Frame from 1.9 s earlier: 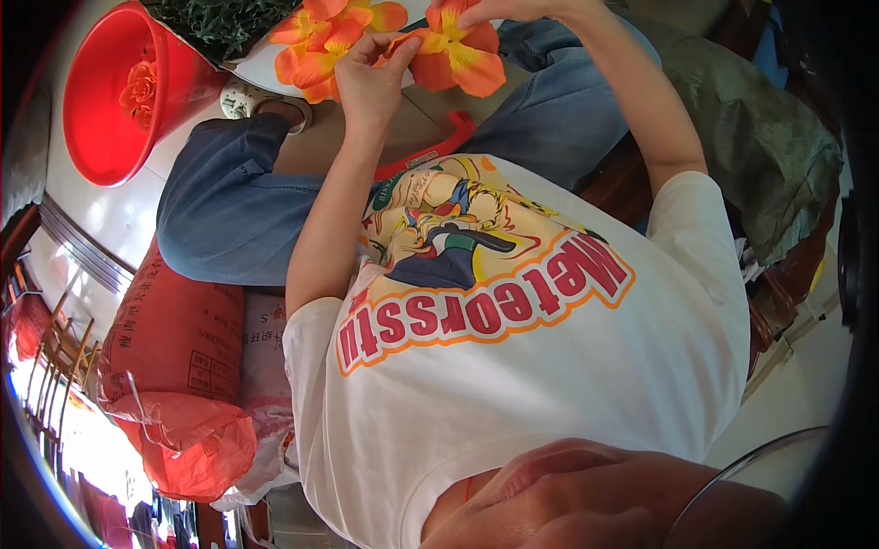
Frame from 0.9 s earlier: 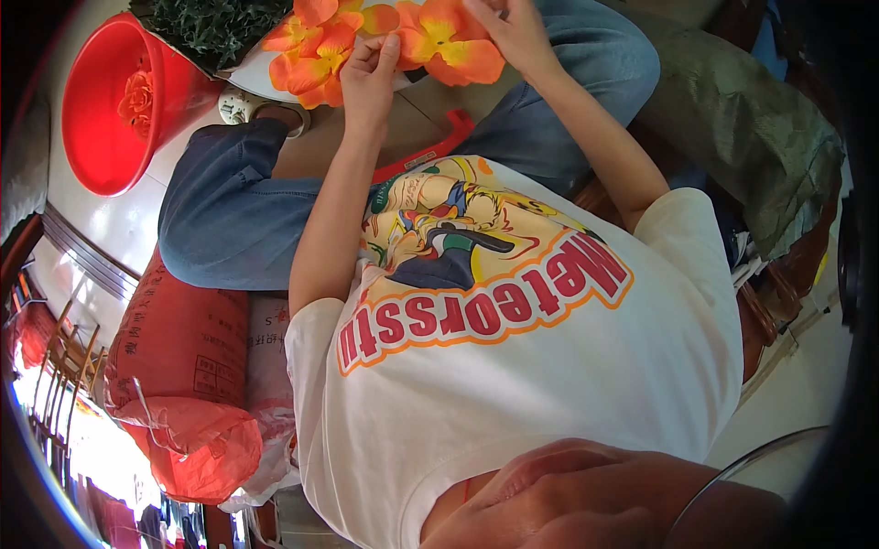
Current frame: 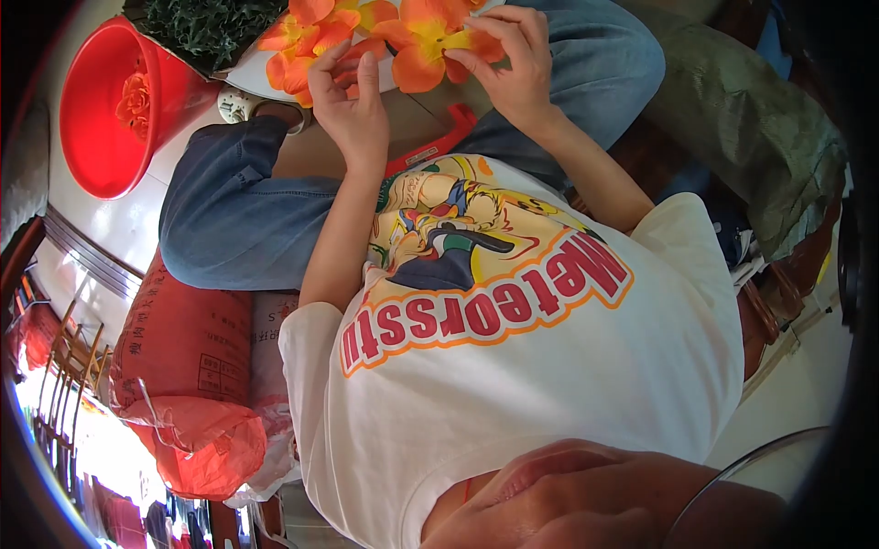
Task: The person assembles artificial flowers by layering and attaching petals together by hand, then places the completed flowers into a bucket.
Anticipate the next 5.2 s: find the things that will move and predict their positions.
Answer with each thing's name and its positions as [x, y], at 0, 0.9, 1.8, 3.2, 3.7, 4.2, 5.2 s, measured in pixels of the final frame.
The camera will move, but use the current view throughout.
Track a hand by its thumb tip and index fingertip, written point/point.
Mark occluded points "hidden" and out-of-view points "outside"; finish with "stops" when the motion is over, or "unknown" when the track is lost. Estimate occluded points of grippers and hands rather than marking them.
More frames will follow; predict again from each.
left hand: [367, 56]/[351, 45] [371, 55]/[385, 53] [455, 48]/[456, 22] unknown
right hand: [460, 44]/[474, 24] [437, 49]/[447, 36] [455, 48]/[458, 23] unknown

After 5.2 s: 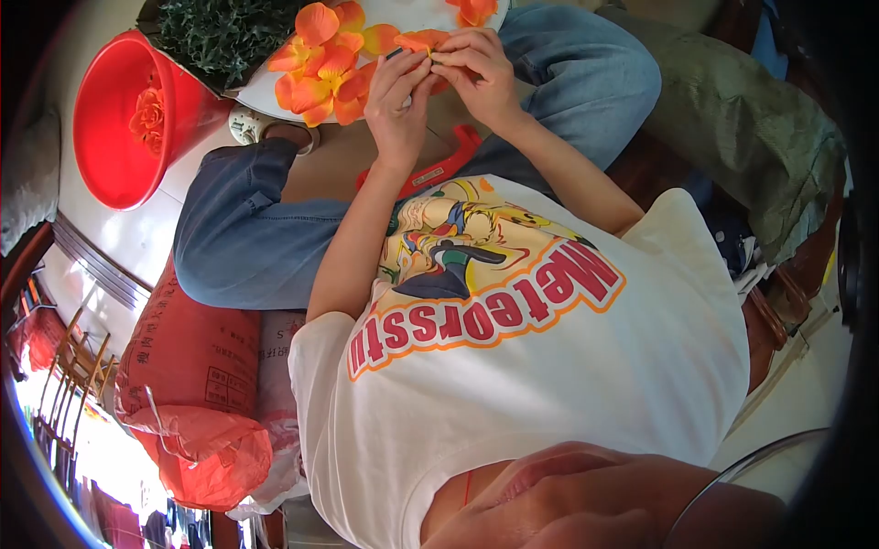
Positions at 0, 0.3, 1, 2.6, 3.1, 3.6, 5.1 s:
orange artificial rose: [426, 52] [432, 65] [494, 62] hidden hidden hidden hidden
left hand: [433, 78]/[428, 63] [402, 101]/[383, 76] [413, 142]/[395, 108] unknown
right hand: [434, 71]/[438, 57] [446, 73]/[457, 54] [528, 66]/[490, 37] unknown

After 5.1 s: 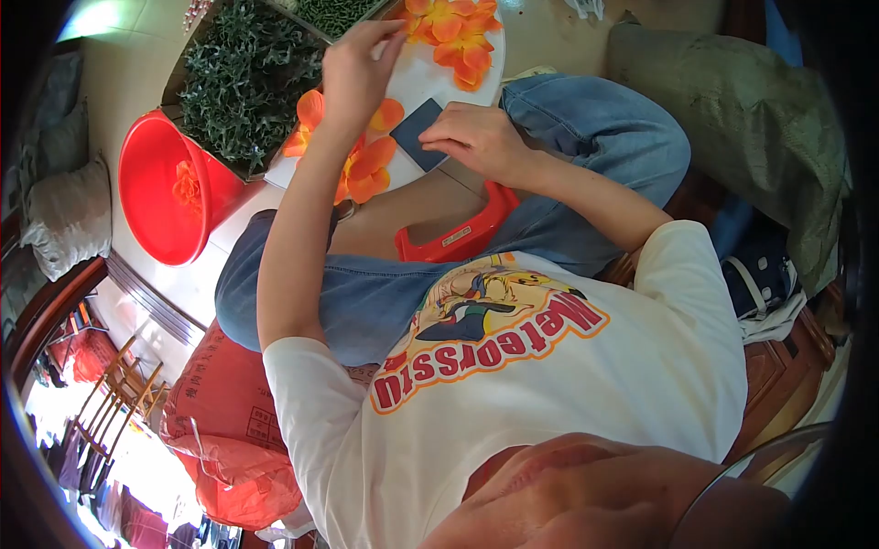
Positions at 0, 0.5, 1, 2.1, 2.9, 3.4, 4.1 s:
small orange petal layer: [464, 55] [464, 55] [453, 56] [458, 107] [453, 185] [429, 146] [427, 139]
left hand: [405, 37]/[398, 22] [431, 29]/[430, 20] [423, 43]/[420, 35] [374, 116]/[394, 113] [440, 200]/[436, 187] [419, 160]/[417, 150] [416, 150]/[415, 141]
right hand: [430, 148]/[428, 138] [432, 150]/[428, 139] [469, 65]/[469, 48] [470, 132]/[476, 123] [476, 206]/[471, 144] [440, 143]/[431, 133] [439, 132]/[430, 127]

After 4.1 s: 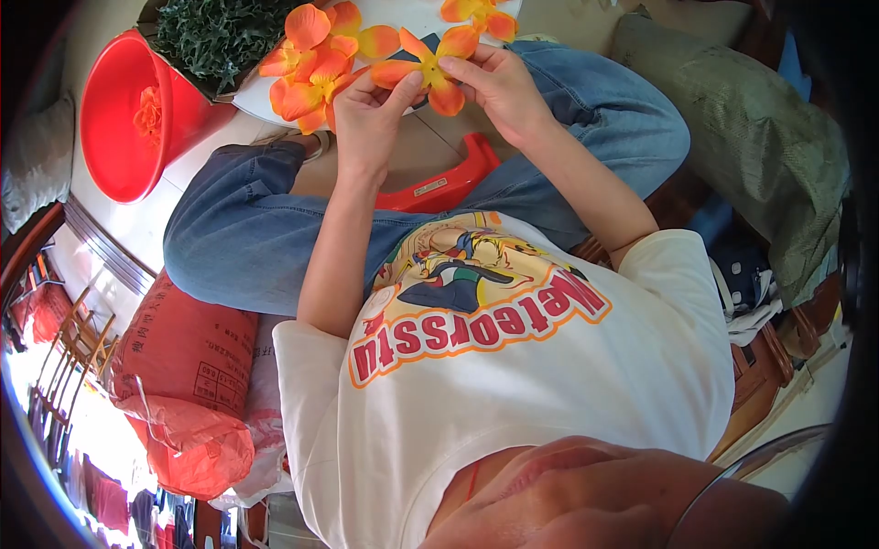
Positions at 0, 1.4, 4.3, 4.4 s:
orange-yellow three-lobed petal layer: [363, 37] [363, 37] hidden [352, 2]
left hand: [416, 76]/[416, 68] [321, 66]/[311, 63] unknown
right hand: [446, 62]/[434, 57] [394, 23]/[393, 17] unknown

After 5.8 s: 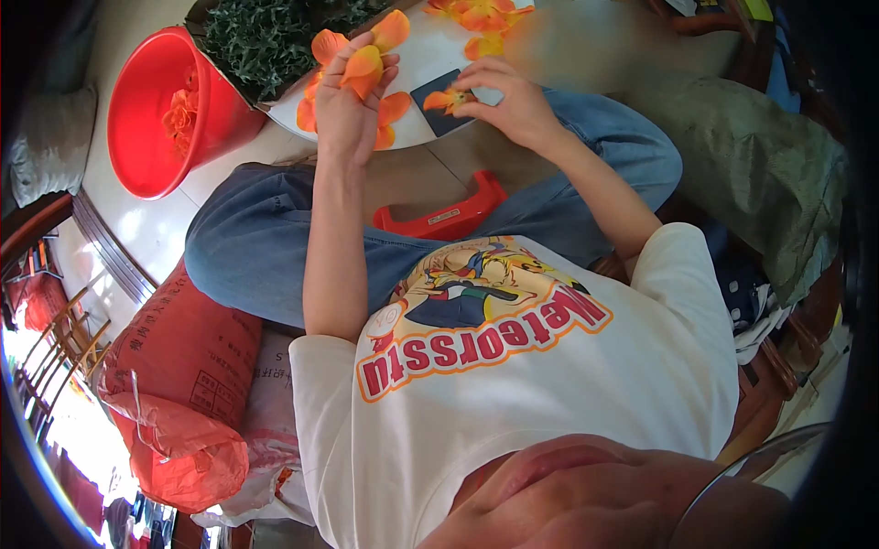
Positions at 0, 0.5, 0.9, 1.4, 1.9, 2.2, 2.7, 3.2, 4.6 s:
orange-yellow three-lobed petal layer: [374, 54] [439, 129] [460, 116] [466, 146] [465, 92] [463, 94] [455, 101] stops
left hand: [363, 59]/[370, 37] [424, 128]/[444, 103] [439, 138]/[434, 108] [458, 158]/[447, 133] [453, 101]/[442, 87] [450, 97]/[442, 86] [416, 104]/[404, 91] [207, 200]/[197, 200] [153, 484]/[154, 482]
right hand: [462, 102]/[461, 81] [457, 105]/[449, 93] [484, 110]/[479, 101] [482, 157]/[478, 145] [477, 99]/[473, 91] [472, 96]/[468, 94] [481, 87]/[489, 68] [480, 89]/[481, 66] [474, 81]/[467, 55]

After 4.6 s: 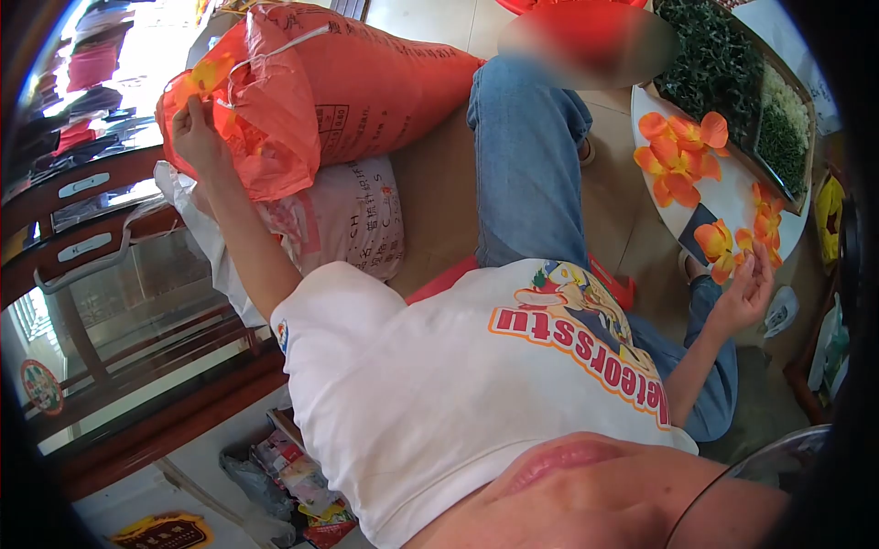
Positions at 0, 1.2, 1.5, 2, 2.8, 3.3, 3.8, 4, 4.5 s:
large orange-yellow petal layer: [200, 80] [702, 261] [705, 269] [689, 285] [723, 255] [721, 253] [722, 249] stops
left hand: [192, 100]/[194, 100] [688, 255]/[692, 235] [692, 260]/[698, 239] [692, 262]/[692, 269] [713, 262]/[716, 247] [708, 264]/[713, 244] [721, 234]/[719, 202] [722, 229]/[720, 217] [711, 225]/[709, 219]
right hand: [750, 259]/[761, 246] [702, 275]/[694, 270] [707, 281]/[703, 278] [699, 301]/[705, 296] [726, 265]/[723, 263] [730, 253]/[727, 254] [732, 244]/[730, 245] [731, 241]/[730, 242] [733, 243]/[733, 235]

